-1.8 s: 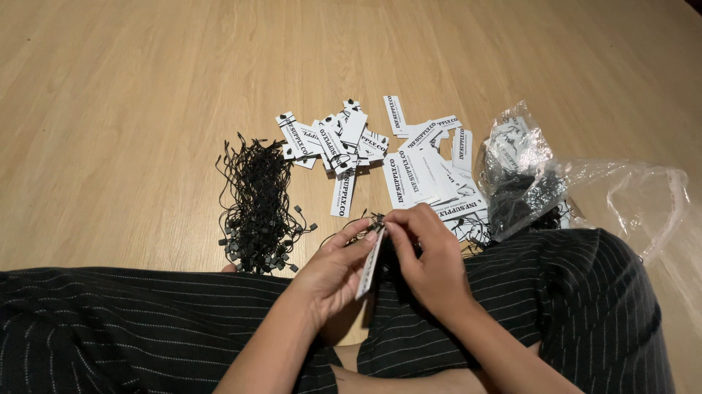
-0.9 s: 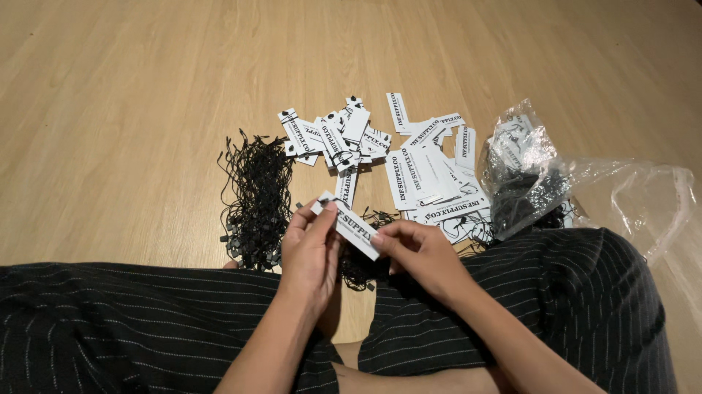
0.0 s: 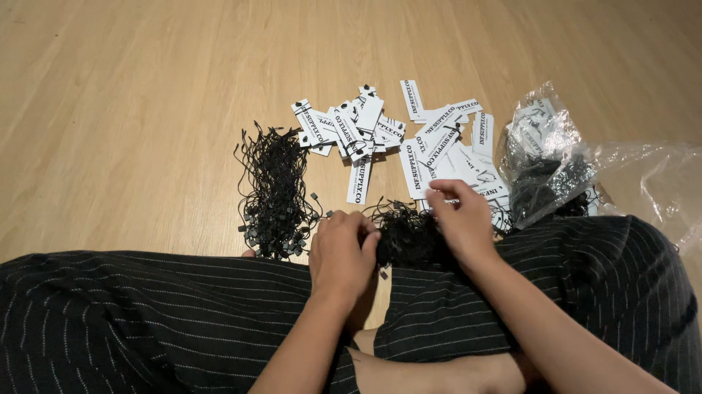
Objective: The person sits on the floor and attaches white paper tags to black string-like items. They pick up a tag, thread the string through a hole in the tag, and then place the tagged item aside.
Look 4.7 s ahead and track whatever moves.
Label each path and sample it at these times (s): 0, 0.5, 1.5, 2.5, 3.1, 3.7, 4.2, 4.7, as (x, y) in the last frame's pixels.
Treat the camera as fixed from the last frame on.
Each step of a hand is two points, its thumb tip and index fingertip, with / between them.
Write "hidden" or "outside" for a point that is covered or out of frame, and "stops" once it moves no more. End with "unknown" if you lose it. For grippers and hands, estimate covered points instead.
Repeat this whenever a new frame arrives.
black string with plastic lock: hidden (382, 213) (380, 206) (376, 203) (368, 200) (370, 189) (392, 190) (383, 199)
left hand: (378, 239)/(371, 238) (384, 215)/(381, 220) (382, 208)/(373, 217) (377, 201)/(372, 191) (315, 190)/(317, 181) (294, 190)/(295, 176) (342, 186)/(337, 170) (362, 198)/(370, 196)
right hand: (427, 195)/(430, 185) (421, 180)/(418, 167) (426, 169)/(437, 163) (369, 214)/(372, 201) (393, 201)/(395, 196) (425, 181)/(429, 180) (432, 179)/(430, 183) (387, 199)/(387, 205)

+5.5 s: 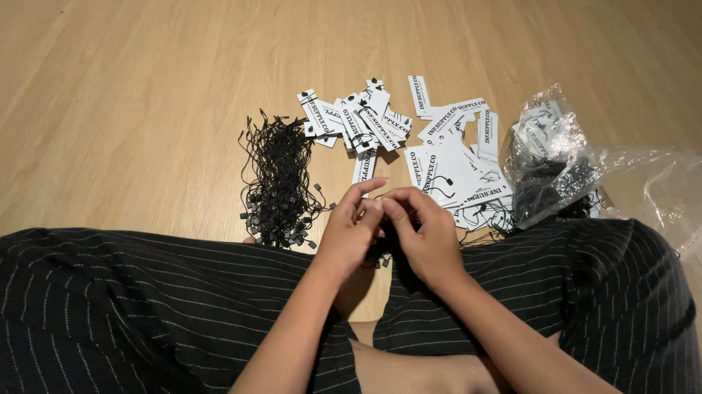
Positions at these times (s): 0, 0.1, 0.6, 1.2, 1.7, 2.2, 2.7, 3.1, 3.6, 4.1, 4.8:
white printed paper tag: (415, 169) (415, 169) (415, 169) (415, 169) (415, 169) (420, 158) (422, 138) (414, 144) (361, 177) (363, 203) (361, 193)
black string with plastic lock: (422, 190) (423, 189) (416, 186) (431, 183) (444, 185) (444, 181) (460, 182) (420, 189) (437, 193) (400, 197) (395, 196)
left hand: (379, 208)/(384, 182) (381, 207)/(388, 184) (352, 188)/(356, 174) (392, 180)/(399, 178) (420, 189)/(392, 169) (425, 171)/(393, 175) (416, 164)/(411, 173) (424, 169)/(417, 171) (372, 187)/(365, 176) (381, 202)/(380, 196) (376, 197)/(371, 194)
right hand: (384, 201)/(379, 201) (386, 203)/(386, 207) (479, 180)/(468, 184) (394, 200)/(393, 201) (482, 180)/(473, 189) (478, 181)/(468, 189) (475, 181)/(465, 187) (425, 188)/(416, 201) (435, 182)/(430, 189) (397, 199)/(407, 207) (387, 204)/(389, 208)

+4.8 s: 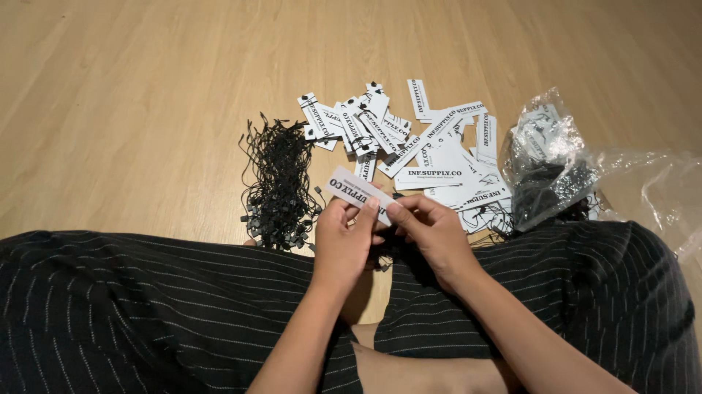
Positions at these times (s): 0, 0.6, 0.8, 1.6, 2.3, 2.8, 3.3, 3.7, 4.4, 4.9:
white printed paper tag: (361, 195) (302, 192) (342, 195) (377, 184) (388, 236) (400, 198) (387, 194) (366, 185) (392, 194) (401, 182)
black string with plastic lock: (395, 198) (360, 189) (383, 198) (373, 216) (382, 213) (376, 204) (367, 215) (365, 212) (378, 216) (386, 208)
left hand: (376, 199)/(371, 196) (314, 192)/(308, 198) (366, 197)/(346, 190) (359, 208)/(368, 188) (381, 218)/(386, 207) (371, 208)/(373, 193) (359, 203)/(355, 188) (345, 201)/(334, 190) (372, 219)/(384, 203) (381, 212)/(384, 207)
right hand: (387, 206)/(388, 210) (476, 182)/(461, 197) (374, 221)/(379, 220) (382, 224)/(381, 220) (389, 216)/(390, 218) (397, 204)/(397, 207) (372, 227)/(374, 224) (375, 218)/(371, 211) (382, 213)/(385, 209) (385, 207)/(395, 189)

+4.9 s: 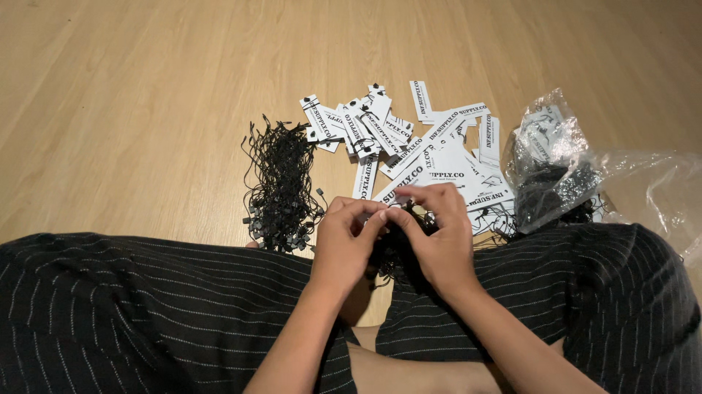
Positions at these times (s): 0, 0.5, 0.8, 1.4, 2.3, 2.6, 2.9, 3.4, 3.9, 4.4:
white printed paper tag: (403, 184) (397, 193) (388, 200) (379, 183) (395, 177) (400, 183) (391, 180) (386, 167) (394, 183) (405, 144)
black string with plastic lock: (388, 210) (386, 212) (383, 217) (383, 205) (408, 197) (407, 208) (406, 203) (403, 200) (415, 214) (425, 162)
left hand: (383, 214)/(386, 209) (384, 218)/(385, 218) (381, 223)/(379, 223) (376, 209)/(376, 210) (398, 201)/(408, 203) (398, 211)/(407, 214) (399, 203)/(406, 203) (395, 201)/(402, 204) (404, 208)/(407, 220) (422, 166)/(423, 183)
right hand: (387, 210)/(397, 192) (391, 215)/(392, 213) (387, 217)/(387, 214) (393, 210)/(395, 206) (415, 205)/(412, 194) (415, 213)/(412, 209) (414, 208)/(412, 201) (412, 203)/(405, 197) (417, 209)/(420, 202) (444, 162)/(440, 154)

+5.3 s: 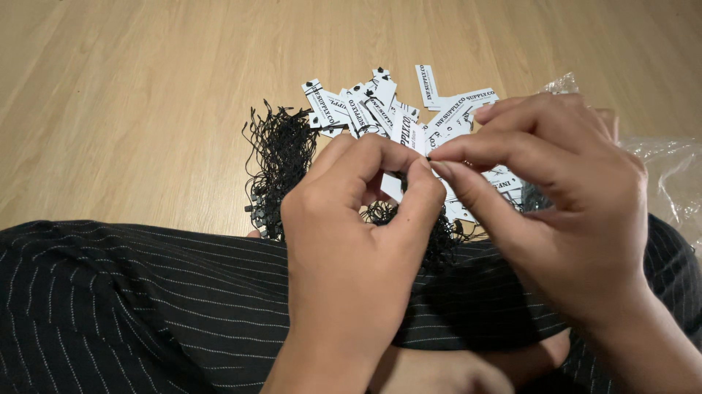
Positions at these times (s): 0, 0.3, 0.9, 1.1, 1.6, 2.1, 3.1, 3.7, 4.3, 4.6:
white printed paper tag: (407, 140) (410, 133) (406, 158) (410, 152) (415, 161) (403, 162) (381, 140) (396, 138) (386, 142) (388, 165)
black string with plastic lock: (429, 160) (436, 159) (429, 176) (438, 179) (444, 185) (447, 187) (432, 176) (448, 152) (428, 171) (427, 181)
left hand: (423, 168)/(425, 192) (431, 169)/(435, 163) (413, 177)/(422, 195) (434, 180)/(436, 182) (438, 177)/(444, 192) (443, 186)/(437, 199) (424, 181)/(429, 191) (435, 156)/(442, 185) (425, 186)/(429, 198) (419, 179)/(414, 202)
right hand: (439, 163)/(444, 155) (442, 170)/(451, 158) (442, 181)/(442, 173) (453, 183)/(450, 168) (453, 184)/(453, 170) (439, 183)/(453, 179) (428, 187)/(442, 177) (463, 155)/(456, 147) (431, 184)/(424, 154) (435, 193)/(433, 172)

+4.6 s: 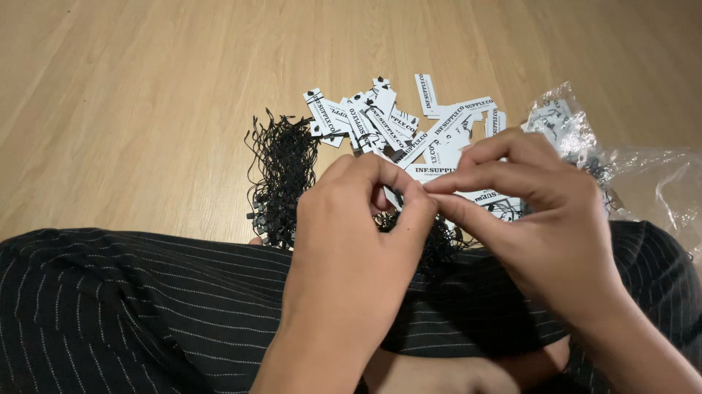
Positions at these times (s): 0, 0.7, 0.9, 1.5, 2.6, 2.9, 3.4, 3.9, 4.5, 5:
white printed paper tag: (386, 175) (412, 198) (396, 198) (392, 178) (398, 172) (389, 148) (375, 184) (391, 184) (394, 204) (395, 229)
black string with plastic lock: (424, 190) (450, 198) (430, 192) (442, 178) (445, 181) (436, 180) (416, 213) (439, 206) (422, 208) (413, 219)
left hand: (417, 189)/(412, 211) (445, 191)/(443, 212) (423, 190)/(426, 203) (408, 175)/(425, 196) (422, 180)/(432, 204) (435, 188)/(442, 195) (411, 211)/(408, 223) (414, 212)/(410, 217) (434, 210)/(420, 231) (420, 222)/(410, 238)
right hand: (433, 202)/(431, 181) (455, 201)/(435, 200) (442, 202)/(435, 188) (465, 182)/(456, 177) (460, 183)/(450, 186) (447, 185)/(437, 193) (425, 212)/(418, 205) (453, 204)/(446, 210) (434, 211)/(425, 211) (425, 217)/(416, 214)

